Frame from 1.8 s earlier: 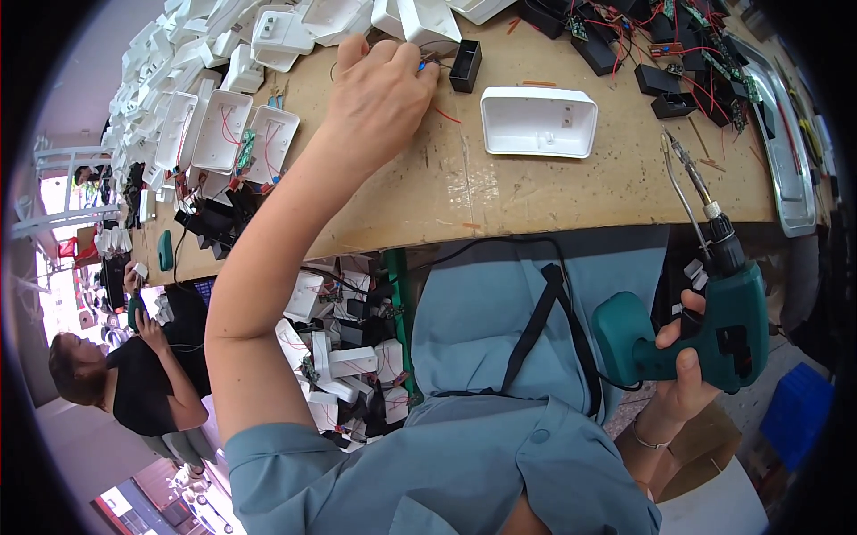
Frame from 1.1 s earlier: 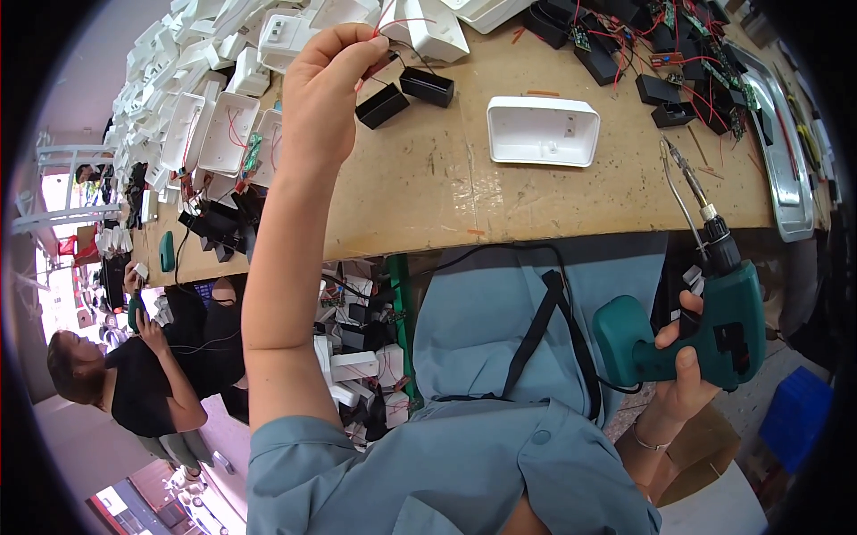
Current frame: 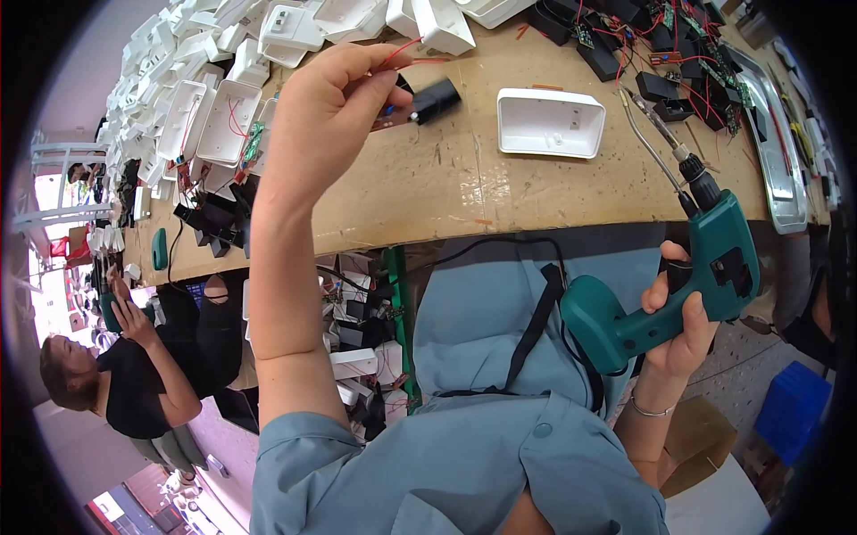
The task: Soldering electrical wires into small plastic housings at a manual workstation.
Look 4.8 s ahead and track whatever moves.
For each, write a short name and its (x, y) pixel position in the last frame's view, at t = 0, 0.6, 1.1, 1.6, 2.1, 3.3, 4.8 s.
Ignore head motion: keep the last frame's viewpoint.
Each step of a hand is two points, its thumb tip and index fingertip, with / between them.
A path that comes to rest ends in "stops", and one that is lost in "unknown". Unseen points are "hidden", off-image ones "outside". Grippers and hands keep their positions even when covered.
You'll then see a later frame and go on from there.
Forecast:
green soldering gun: (716, 261) (694, 215) (667, 161) (664, 154) (661, 147) (693, 183) (683, 278)
white plastic housing: (550, 123) (550, 123) (550, 123) (550, 123) (550, 123) (566, 122) (570, 117)
black box with circuit board and red wires: (434, 100) (440, 127) (446, 150) (439, 159) (442, 159) (445, 169) (451, 167)
left hand: (388, 67)/(395, 58) (465, 117)/(468, 108) (558, 162)/(559, 152) (565, 164)/(562, 150) (562, 150)/(559, 141) (557, 132)/(553, 128) (576, 122)/(565, 117)
right hand: (699, 297)/(703, 234) (702, 254)/(673, 186) (683, 183)/(629, 134) unknown

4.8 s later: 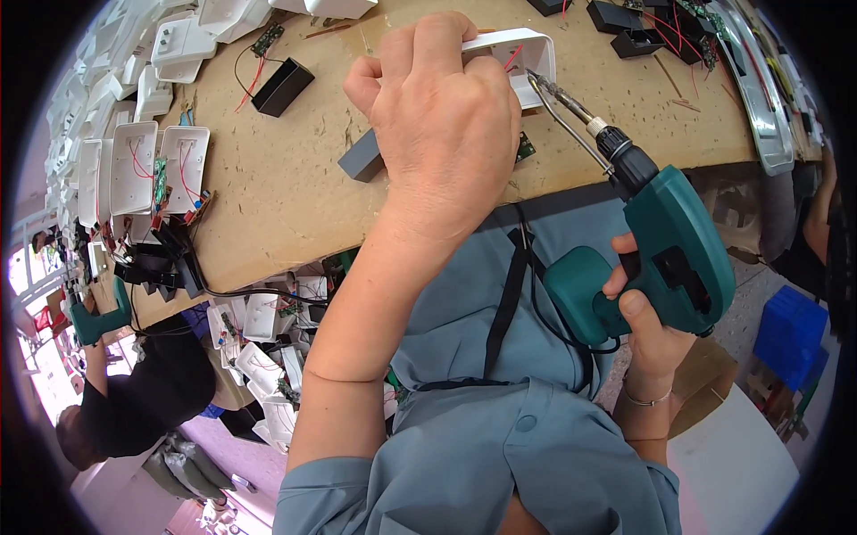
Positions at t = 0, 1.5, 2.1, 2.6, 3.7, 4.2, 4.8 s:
green soldering gun: (674, 247) (674, 228) (678, 233) (690, 242) (724, 273) stops
white plastic housing: (506, 64) (508, 65) (507, 64) (509, 63) (486, 58) (486, 58) (502, 64)
left hand: (516, 69)/(500, 65) (517, 50)/(506, 50) (514, 51)/(503, 54) (526, 55)/(513, 57) (528, 117)/(532, 79) (525, 131)/(557, 99) (511, 108)/(518, 97)
right hand: (627, 291)/(651, 220) (627, 277)/(654, 220) (628, 284)/(665, 211) (639, 292)/(674, 221) (691, 317)/(715, 236) (690, 313)/(712, 234) (686, 314)/(708, 236)

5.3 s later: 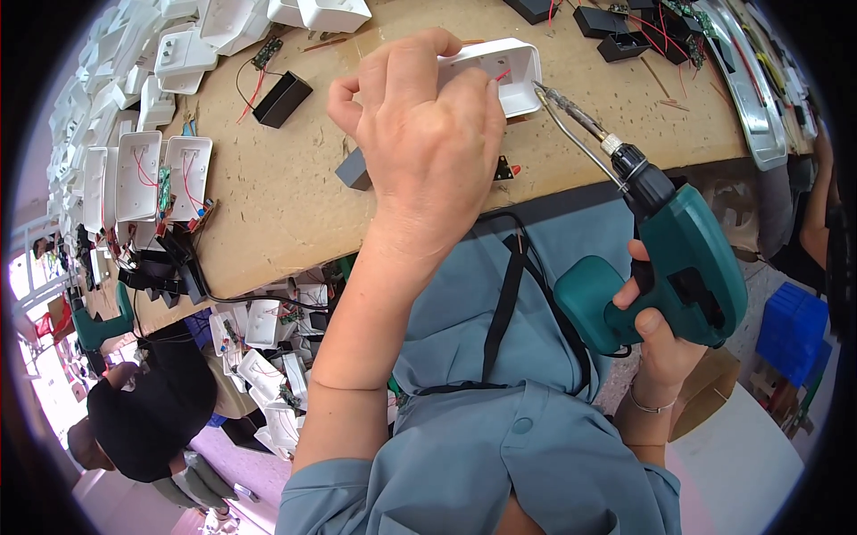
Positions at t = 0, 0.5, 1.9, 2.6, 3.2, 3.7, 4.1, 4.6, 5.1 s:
green soldering gun: (690, 263) (708, 270) (664, 238) (660, 227) (661, 229) stops
left hand: (479, 91)/(475, 90) (503, 122)/(510, 103) (480, 79)/(474, 80) stops
right hand: (641, 314)/(667, 231) (666, 315)/(688, 231) (614, 281)/(635, 210) (605, 268)/(630, 205) (607, 277)/(633, 220) (608, 281)/(640, 214) (606, 276)/(637, 215) (607, 281)/(633, 227) (607, 274)/(633, 234)

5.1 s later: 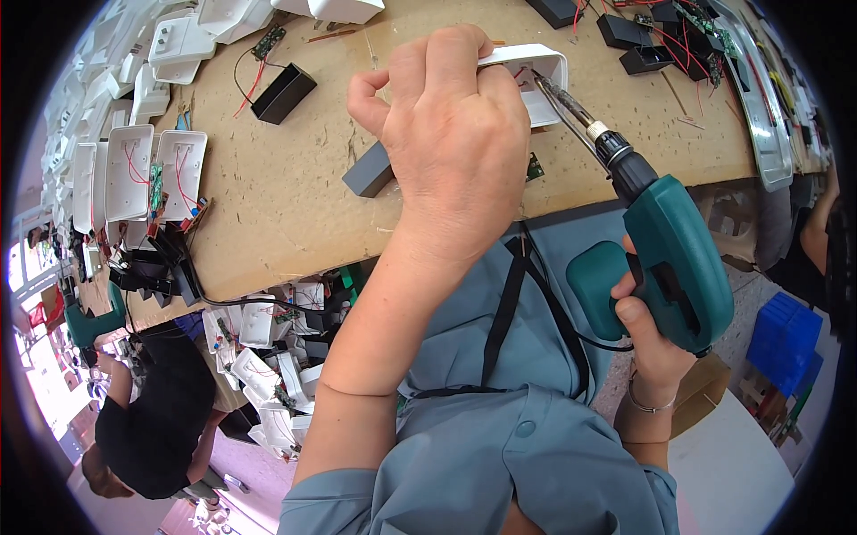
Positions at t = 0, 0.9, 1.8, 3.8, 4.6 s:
green soldering gun: (676, 258) (671, 256) (687, 291) (659, 264) (652, 260)
right hand: (616, 294)/(644, 255) (614, 297)/(648, 241) (627, 327)/(662, 260) (601, 299)/(633, 242) (590, 294)/(636, 237)

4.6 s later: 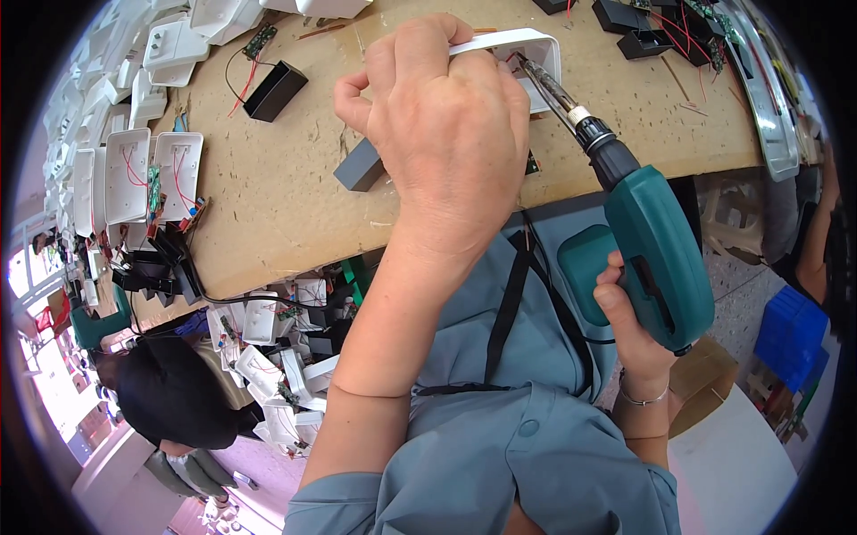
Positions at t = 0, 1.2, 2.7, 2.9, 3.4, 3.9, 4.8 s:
green soldering gun: (656, 251) (682, 282) (662, 252) (663, 261) (699, 283) (725, 284) (732, 263)
white plastic housing: (509, 64) (508, 64) hidden (510, 64) (501, 63) (406, 23) (138, 214)
black box with circuit board and red wires: (358, 165) (358, 165) hidden (358, 165) (350, 163) (459, 144) hidden
right hand: (592, 287)/(640, 228) (612, 319)/(653, 249) (600, 285)/(647, 227) (604, 293)/(644, 240) (642, 322)/(677, 252) (684, 312)/(714, 248) (697, 288)/(718, 229)

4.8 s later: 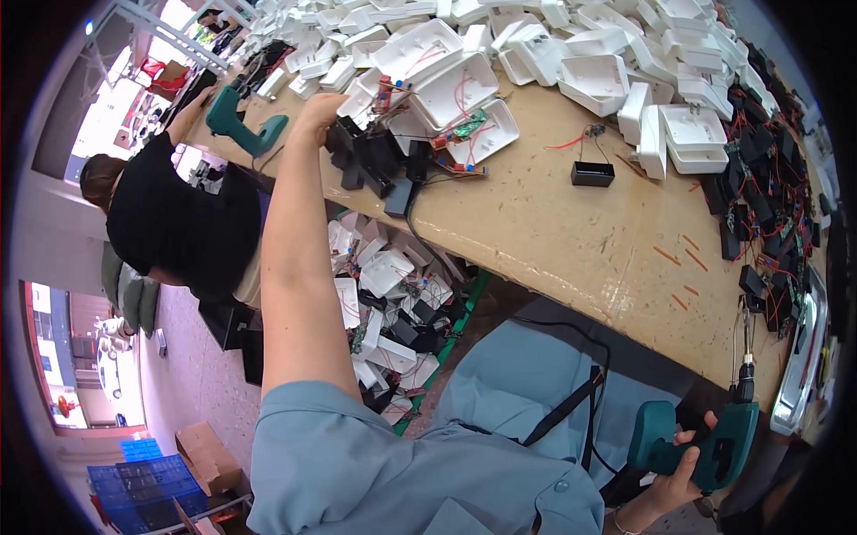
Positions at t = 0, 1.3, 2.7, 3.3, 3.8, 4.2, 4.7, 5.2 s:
green soldering gun: (723, 441) (725, 439) hidden (722, 455) (721, 457) (722, 459) (725, 446) (721, 442)
white plastic housing: (593, 82) (645, 131) (681, 301) (688, 308) stops
black box with circuit board and red wires: (592, 174) (592, 174) (592, 174) (592, 174) (592, 174) (589, 170) (618, 253) (582, 228)
left hand: (350, 95)/(351, 99) (629, 114)/(623, 91) (666, 274)/(677, 250) (675, 289)/(685, 272) (612, 122)/(583, 98) (589, 123)/(572, 114) (613, 247)/(621, 240) (632, 289)/(635, 271)

